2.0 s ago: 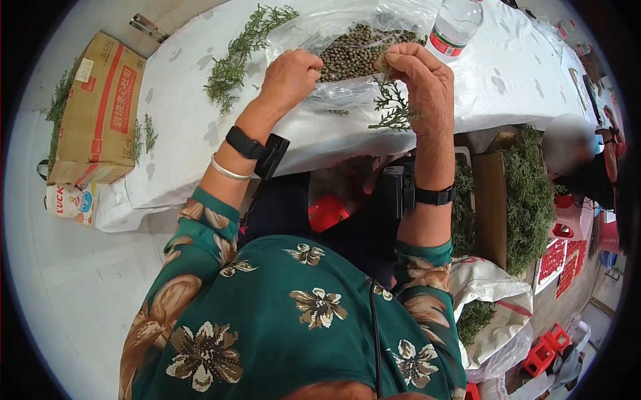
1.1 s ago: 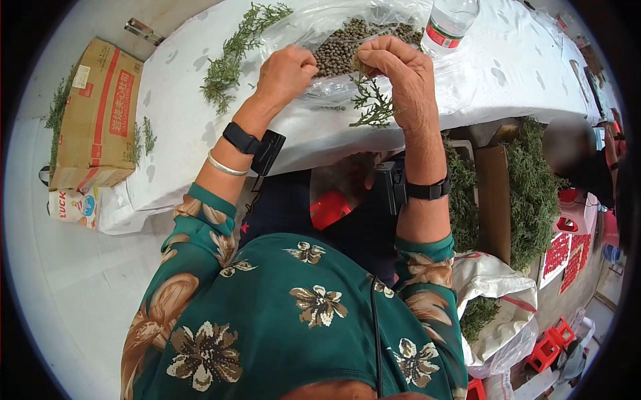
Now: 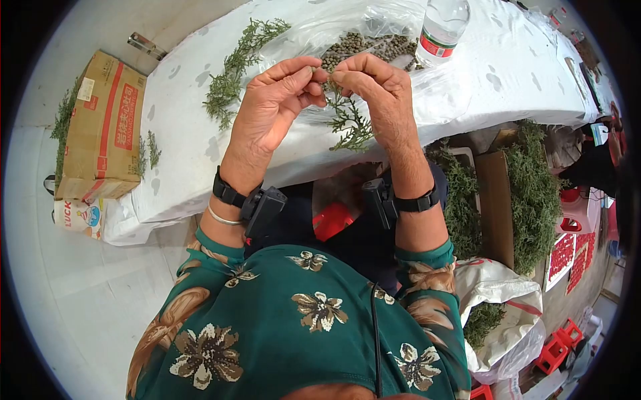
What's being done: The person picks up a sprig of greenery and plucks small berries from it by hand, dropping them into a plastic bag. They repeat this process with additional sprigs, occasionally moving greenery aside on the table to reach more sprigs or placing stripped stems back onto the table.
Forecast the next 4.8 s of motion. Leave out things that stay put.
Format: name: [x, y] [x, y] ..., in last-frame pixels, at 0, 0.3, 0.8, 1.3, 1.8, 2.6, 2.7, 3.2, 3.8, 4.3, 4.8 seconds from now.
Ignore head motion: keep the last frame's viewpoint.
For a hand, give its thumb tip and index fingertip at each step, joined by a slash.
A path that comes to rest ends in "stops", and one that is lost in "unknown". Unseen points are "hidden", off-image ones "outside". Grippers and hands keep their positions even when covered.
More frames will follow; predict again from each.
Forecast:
green cypress sprig: [348, 118] [347, 119] [342, 120] [341, 121] [336, 121] [328, 115] [329, 115] [335, 117] stops
right hand: [344, 74]/[336, 77] [343, 75]/[337, 79] [336, 78]/[331, 81] [337, 79]/[333, 82] [334, 81]/[330, 82] [320, 82]/[316, 76] [320, 81]/[316, 77] [327, 80]/[321, 79] [330, 80]/[325, 81] stops

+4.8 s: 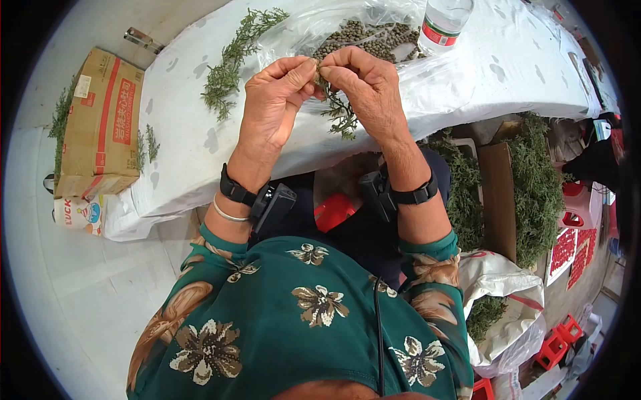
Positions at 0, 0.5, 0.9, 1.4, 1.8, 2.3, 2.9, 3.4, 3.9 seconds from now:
green cypress sprig: [340, 109] [336, 110] [332, 105] [338, 107] [328, 100] [211, 123] [137, 153] stops
green cypress sprig: hidden hidden hidden hidden hidden hidden hidden [222, 69] [204, 74]
left hand: [305, 63]/[310, 61] [312, 67]/[314, 60] [293, 61]/[298, 55] [298, 65]/[304, 59] [280, 68]/[280, 53] [173, 136]/[175, 123] [197, 127]/[187, 116] [239, 88]/[233, 82] [176, 74]/[187, 65]
right hand: [329, 69]/[325, 71] [327, 70]/[324, 71] [317, 70]/[314, 65] [322, 70]/[319, 71] [311, 66]/[304, 69] [214, 99]/[213, 88] [263, 67]/[259, 61] [285, 77]/[281, 70] [289, 79]/[285, 78]

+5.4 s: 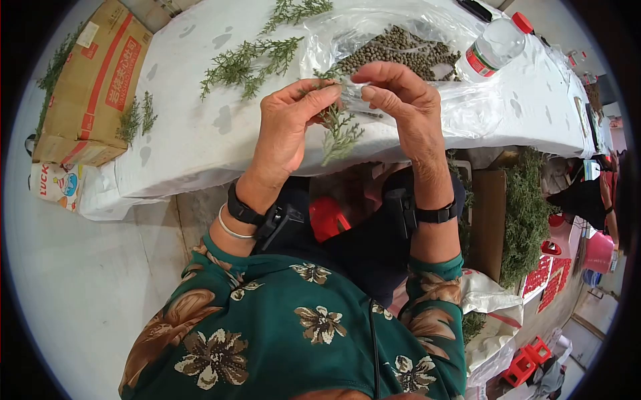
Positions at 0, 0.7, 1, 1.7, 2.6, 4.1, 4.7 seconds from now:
green cypress sprig: [338, 122] [340, 144] [362, 133] [352, 145] [374, 154] [370, 143] [376, 162]
left hand: [329, 86]/[333, 85] [357, 111]/[363, 114] [362, 116]/[354, 107] [355, 93]/[353, 81] [364, 92]/[366, 81] [361, 89]/[358, 85] [361, 87]/[362, 85]
right hand: [371, 88]/[365, 72] [367, 95]/[360, 90] [371, 88]/[367, 88] [373, 90]/[365, 89] [383, 97]/[373, 98] [362, 103]/[365, 84] [375, 102]/[370, 99]

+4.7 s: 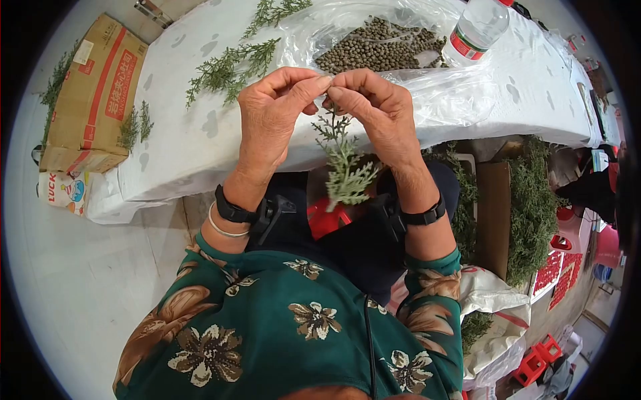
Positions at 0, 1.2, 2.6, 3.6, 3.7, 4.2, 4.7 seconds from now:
green cypress sprig: [343, 155] [397, 160] [378, 161] [359, 159] stops
left hand: [319, 80]/[322, 78] [314, 62]/[316, 55] [334, 57]/[348, 54] [344, 77]/[355, 73] [343, 78]/[354, 74] stops
right hand: [336, 94]/[333, 91] [411, 91]/[404, 86] [394, 90]/[388, 92] unknown

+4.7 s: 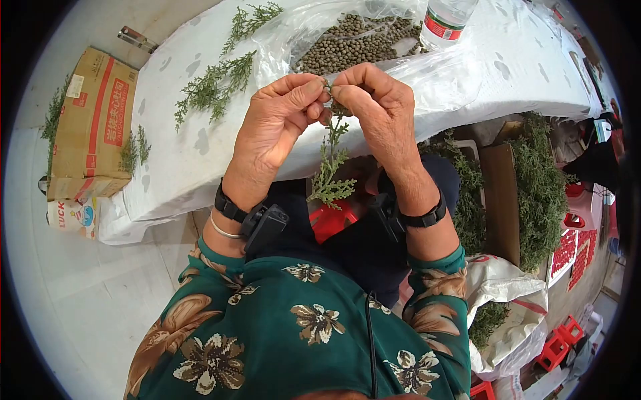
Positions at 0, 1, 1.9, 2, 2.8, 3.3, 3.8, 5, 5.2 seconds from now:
green cypress sprig: [332, 160] [352, 163] [353, 165] [353, 165] [351, 162] [359, 160] [356, 162] [346, 163] [346, 164]

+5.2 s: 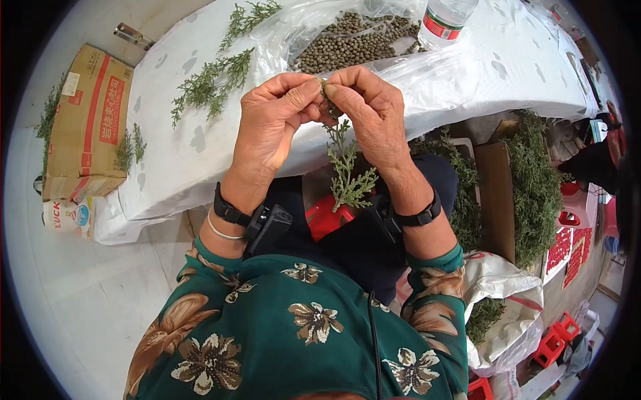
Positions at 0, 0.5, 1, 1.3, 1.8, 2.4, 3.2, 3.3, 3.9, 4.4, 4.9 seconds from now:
green cypress sprig: [345, 162] [342, 154] [337, 156] [335, 157] [261, 113] [129, 155] stops
small thin cypress sprig: [236, 24] [236, 24] [236, 24] [236, 24] [236, 24] [236, 24] [238, 25] [222, 19] [252, 106] [280, 86] [266, 101]
left hand: [308, 82]/[317, 81] [291, 79]/[300, 76] [285, 84]/[293, 80] [292, 85]/[299, 81] [252, 121]/[252, 92] [112, 141]/[95, 133] [238, 19]/[230, 17] [226, 8]/[220, 10] [234, 120]/[230, 108] [242, 70]/[240, 59] [263, 54]/[270, 58]
right hand: [334, 89]/[330, 93] [319, 87]/[314, 84] [312, 90]/[306, 88] [315, 91]/[308, 93] [266, 66]/[263, 59] [249, 72]/[246, 57] [318, 57]/[313, 49] [316, 56]/[312, 48] [264, 58]/[240, 68] [278, 69]/[275, 55] [299, 46]/[295, 39]

